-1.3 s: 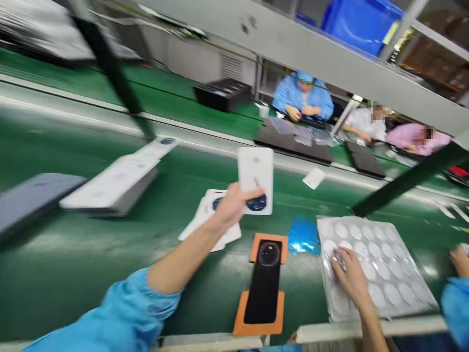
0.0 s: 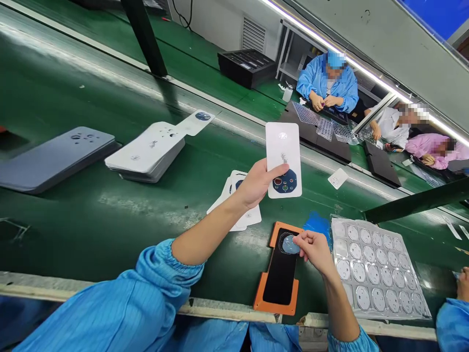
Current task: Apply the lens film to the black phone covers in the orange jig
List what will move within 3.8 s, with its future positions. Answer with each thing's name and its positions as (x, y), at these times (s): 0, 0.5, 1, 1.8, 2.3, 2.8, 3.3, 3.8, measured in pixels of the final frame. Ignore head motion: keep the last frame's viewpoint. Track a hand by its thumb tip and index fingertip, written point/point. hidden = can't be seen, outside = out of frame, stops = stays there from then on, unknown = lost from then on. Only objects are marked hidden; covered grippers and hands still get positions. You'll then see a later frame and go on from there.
white phone back cover: (284, 159) (287, 161) (307, 204) (315, 218) (288, 203) (288, 267) (282, 270) (282, 269)
blue protective film: (285, 181) (288, 185) (318, 212) (324, 216) hidden hidden hidden hidden
left hand: (292, 166)/(293, 162) (295, 171)/(296, 166) (317, 211)/(316, 213) (317, 224)/(323, 215) (292, 215)/(296, 213) (277, 259)/(296, 253) (268, 273)/(288, 252) (267, 283)/(286, 255)
right hand: (294, 237)/(296, 245) (288, 235)/(300, 241) (317, 218)/(315, 215) (322, 220)/(319, 220) (340, 242)/(335, 238) (307, 268)/(296, 256) (298, 275)/(290, 249) (297, 285)/(290, 254)

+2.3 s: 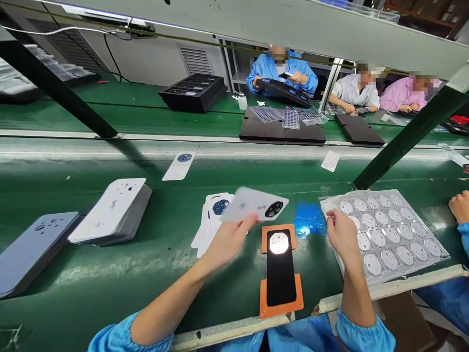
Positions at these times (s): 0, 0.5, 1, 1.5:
white phone back cover: (254, 206) (282, 265) stops
left hand: (257, 217)/(267, 212) (268, 262)/(284, 249) (266, 278)/(279, 251) (268, 287)/(279, 254)
right hand: (328, 221)/(323, 219) (299, 259)/(286, 252) (298, 268)/(281, 247) (299, 277)/(283, 251)

